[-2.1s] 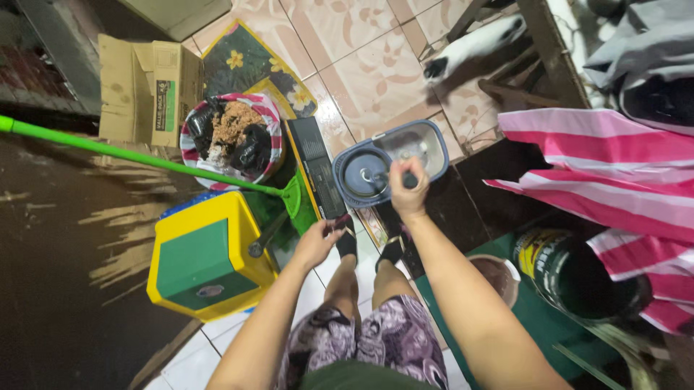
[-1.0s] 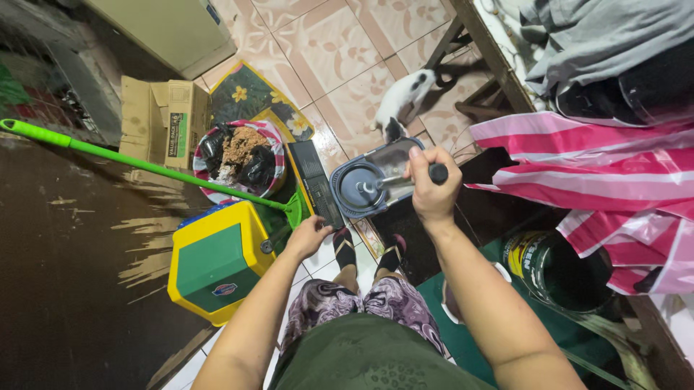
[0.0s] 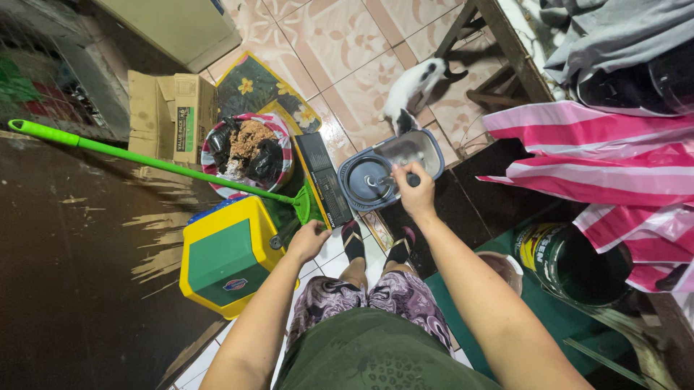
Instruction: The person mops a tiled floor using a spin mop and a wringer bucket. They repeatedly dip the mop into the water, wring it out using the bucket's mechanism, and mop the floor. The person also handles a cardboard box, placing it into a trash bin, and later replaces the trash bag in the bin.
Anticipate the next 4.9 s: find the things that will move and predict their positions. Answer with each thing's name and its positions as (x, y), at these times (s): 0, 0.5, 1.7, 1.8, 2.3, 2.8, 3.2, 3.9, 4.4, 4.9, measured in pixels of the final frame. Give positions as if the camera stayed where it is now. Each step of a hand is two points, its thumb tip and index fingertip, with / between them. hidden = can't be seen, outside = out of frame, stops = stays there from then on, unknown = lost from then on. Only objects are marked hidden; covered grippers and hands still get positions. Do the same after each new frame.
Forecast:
spin mop with metal handle and round blue head: (383, 182) (383, 181) (412, 194) (424, 204) (424, 208) (337, 198) (352, 186) (405, 174) (421, 178) (447, 203)
blue and grey wringer bucket: (390, 168) (390, 168) (390, 168) (390, 168) (390, 168) (390, 168) (390, 169) (455, 173) (503, 199) (504, 204)
left hand: (330, 233)/(321, 226) (332, 228)/(324, 223) (359, 222)/(347, 198) (378, 224)/(363, 187) (392, 228)/(378, 210) (353, 197)/(351, 198) (345, 168)/(345, 173) (398, 162)/(395, 162) (420, 165)/(418, 165) (446, 218)/(448, 202)
right hand: (395, 168)/(398, 177) (396, 162)/(400, 172) (466, 143)/(466, 173) (486, 152)/(487, 184) (503, 171)/(504, 168) (404, 192)/(411, 181) (398, 201)/(403, 188) (449, 202)/(458, 200) (470, 216)/(490, 210) (543, 227)/(546, 216)

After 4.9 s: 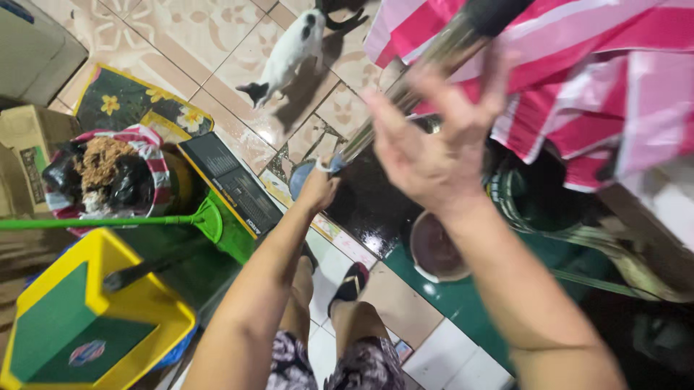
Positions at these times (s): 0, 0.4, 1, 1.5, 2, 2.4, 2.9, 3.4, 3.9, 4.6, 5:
spin mop with metal handle and round blue head: (338, 160) (371, 205) (288, 224) (260, 182) (264, 194) (266, 213) (221, 127) (294, 196) (260, 162) (312, 231) (295, 230)
left hand: (343, 178)/(339, 158) (367, 220)/(364, 207) (285, 259)/(266, 252) (270, 249)/(261, 244) (231, 273)/(227, 266) (264, 264)/(264, 256) (207, 251)/(209, 247) (261, 233)/(262, 227) (254, 257)/(256, 252) (312, 278)/(313, 268) (280, 283)/(282, 277)
right hand: (390, 131)/(370, 106) (580, 218)/(542, 170) (355, 289)/(353, 267) (317, 253)/(314, 225) (335, 258)/(320, 232) (326, 289)/(316, 255) (268, 181)/(265, 162) (348, 265)/(344, 239) (312, 217)/(308, 199) (373, 307)/(373, 284) (318, 311)/(325, 287)

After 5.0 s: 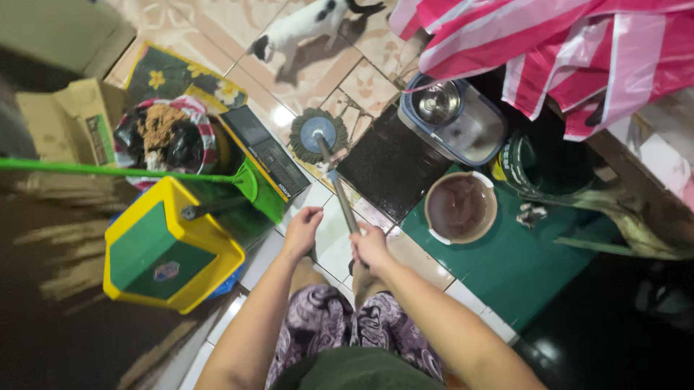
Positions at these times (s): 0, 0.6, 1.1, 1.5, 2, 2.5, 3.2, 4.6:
spin mop with metal handle and round blue head: (332, 173) (324, 116) (357, 101) (328, 165) (348, 130) (371, 148) (345, 244) (340, 270)
left hand: (322, 213)/(322, 210) (277, 198)/(280, 195) (261, 202)/(266, 199) (277, 191)/(282, 190) (276, 195)/(280, 194) (296, 238)/(300, 236) (312, 300)/(315, 294) (313, 328)/(315, 321)
right hand: (351, 238)/(355, 222) (320, 180)/(331, 172) (348, 166)/(358, 155) (313, 243)/(328, 234) (327, 199)/(339, 195) (356, 219)/(371, 201) (329, 320)/(344, 299) (321, 350)/(340, 324)

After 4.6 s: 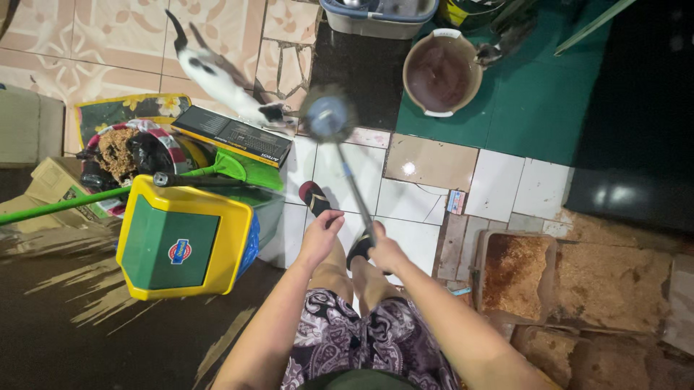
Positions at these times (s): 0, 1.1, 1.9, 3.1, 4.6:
spin mop with metal handle and round blue head: (347, 170) (403, 117) (380, 249) (408, 132) (459, 235)
left hand: (342, 219)/(342, 215) (370, 212)/(370, 208) (333, 314)/(334, 306) (364, 254)/(365, 248) (381, 311)/(382, 305)
right hand: (373, 252)/(378, 222) (415, 180)/(421, 163) (379, 327)/(394, 302) (416, 194)/(421, 174) (420, 301)/(439, 284)

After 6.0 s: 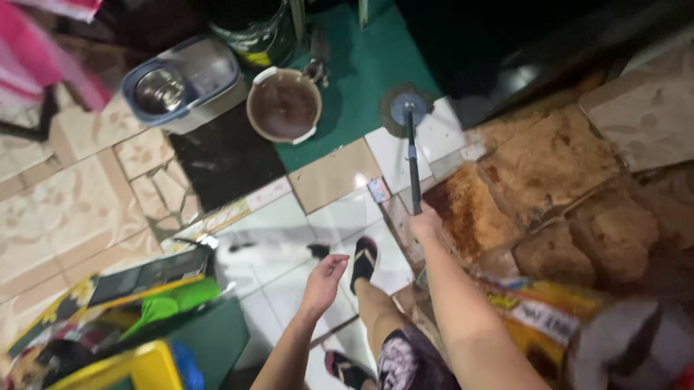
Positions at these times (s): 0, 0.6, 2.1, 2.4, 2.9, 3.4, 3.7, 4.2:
spin mop with metal handle and round blue head: (412, 149) (391, 66) (214, 194) (190, 169) (145, 215) (114, 221) (129, 223) (134, 218)
left hand: (344, 263)/(347, 259) (333, 195)/(335, 194) (199, 291)/(207, 284) (188, 288)/(197, 282) (175, 241)/(183, 237) (156, 262)/(162, 263) (179, 266)/(175, 280) (183, 259)/(179, 274)
right hand: (410, 215)/(419, 201) (395, 135)/(405, 118) (267, 240)/(266, 224) (245, 209)/(241, 194) (218, 231)/(205, 215) (197, 219)/(180, 210) (198, 216)/(189, 206) (200, 212)/(190, 203)

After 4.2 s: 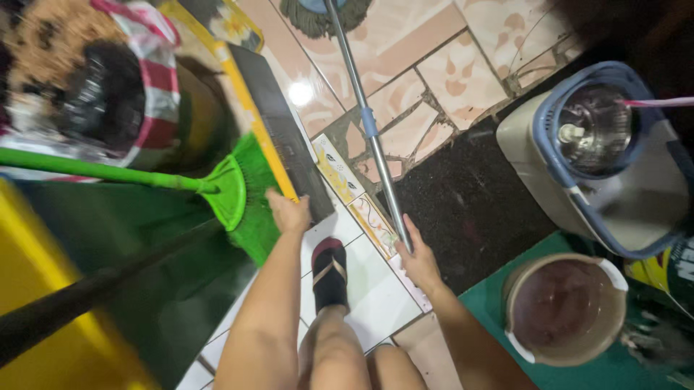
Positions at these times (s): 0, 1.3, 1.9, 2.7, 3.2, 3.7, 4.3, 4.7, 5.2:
spin mop with metal handle and round blue head: (369, 121) outside (501, 304) (189, 104) (480, 167) hidden hidden hidden hidden
black and yellow keyboard box: (276, 130) hidden outside hidden hidden outside hidden hidden hidden
right hand: (396, 244)/(407, 215) outside outside (319, 304)/(324, 226) outside/(579, 298) unknown

